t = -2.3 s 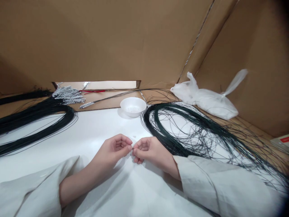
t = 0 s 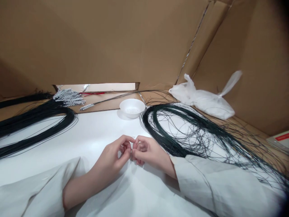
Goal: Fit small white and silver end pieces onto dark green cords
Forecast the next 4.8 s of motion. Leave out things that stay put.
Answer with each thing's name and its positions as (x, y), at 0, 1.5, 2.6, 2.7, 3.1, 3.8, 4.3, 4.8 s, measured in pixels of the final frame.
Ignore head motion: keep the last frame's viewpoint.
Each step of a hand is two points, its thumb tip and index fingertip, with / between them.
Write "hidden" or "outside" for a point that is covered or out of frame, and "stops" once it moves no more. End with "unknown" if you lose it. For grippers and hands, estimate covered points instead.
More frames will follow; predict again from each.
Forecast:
dark green cord with white beads: (132, 149) (132, 150) (133, 149) (135, 145) (138, 139) (134, 147) stops
small white bead: hidden hidden hidden hidden (134, 136) (133, 148) stops
left hand: (131, 149)/(136, 144) (129, 150)/(135, 144) (128, 149)/(130, 150) (127, 144)/(130, 143) (132, 136)/(135, 138) (131, 147)/(134, 149) stops
right hand: (133, 155)/(135, 150) (136, 153)/(135, 150) (135, 153)/(134, 150) (137, 148)/(137, 147) (138, 141)/(141, 141) (134, 153)/(135, 152) stops

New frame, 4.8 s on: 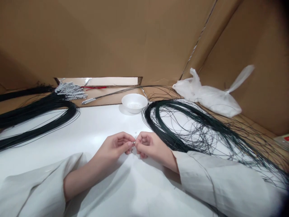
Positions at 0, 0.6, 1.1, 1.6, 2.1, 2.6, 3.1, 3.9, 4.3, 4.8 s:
dark green cord with white beads: (135, 143) (135, 143) (135, 143) (135, 143) (135, 143) (135, 143) (134, 142) (133, 145) (135, 145) (140, 135)
left hand: (134, 143)/(135, 142) (134, 142)/(136, 142) (134, 143)/(136, 143) (135, 142)/(136, 142) (135, 143)/(135, 144) (134, 142)/(135, 144) (133, 142)/(135, 144) (131, 145)/(136, 141) (133, 143)/(136, 141) (135, 132)/(137, 133)
right hand: (137, 147)/(137, 147) (137, 147)/(137, 146) (137, 147)/(137, 146) (136, 147)/(137, 146) (136, 146)/(137, 146) (137, 146)/(137, 146) (136, 146)/(136, 146) (133, 144)/(135, 145) (137, 148)/(137, 144) (142, 138)/(142, 137)

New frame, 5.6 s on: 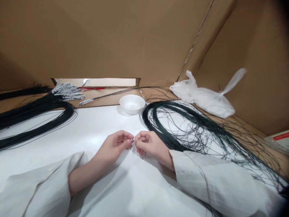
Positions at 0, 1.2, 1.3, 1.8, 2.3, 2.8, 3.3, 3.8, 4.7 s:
left hand: (132, 141)/(134, 140) (135, 142)/(135, 141) (134, 142)/(135, 141) (133, 142)/(134, 142) (129, 142)/(134, 142) (130, 143)/(135, 141) (130, 142)/(135, 141) (129, 139)/(129, 143) (125, 133)/(128, 134)
right hand: (136, 145)/(136, 145) (136, 146)/(135, 146) (136, 146)/(135, 146) (136, 146)/(135, 146) (131, 142)/(135, 144) (133, 147)/(135, 145) (131, 146)/(134, 144) (131, 135)/(133, 143) (142, 143)/(145, 147)

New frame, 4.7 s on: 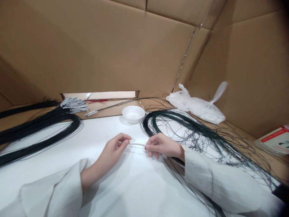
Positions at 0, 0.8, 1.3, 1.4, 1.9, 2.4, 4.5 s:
dark green cord with white beads: (138, 145) (138, 150) (139, 152) (138, 152) (138, 151) (133, 146) (100, 108)
left hand: (129, 140)/(131, 141) (129, 148)/(131, 151) (133, 154)/(131, 154) (133, 154)/(131, 154) (134, 155)/(130, 155) (124, 148)/(125, 148) (98, 108)/(99, 108)
right hand: (144, 149)/(147, 153) (146, 154)/(146, 159) (147, 154)/(147, 158) (146, 154)/(147, 158) (144, 153)/(147, 156) (142, 150)/(142, 153) (155, 110)/(155, 108)

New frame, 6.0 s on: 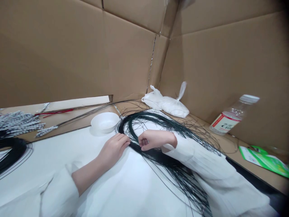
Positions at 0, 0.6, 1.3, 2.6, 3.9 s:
right hand: (144, 149)/(143, 148) (138, 147)/(137, 150) (139, 147)/(141, 146) (140, 145)/(139, 145) (137, 155)/(137, 154)

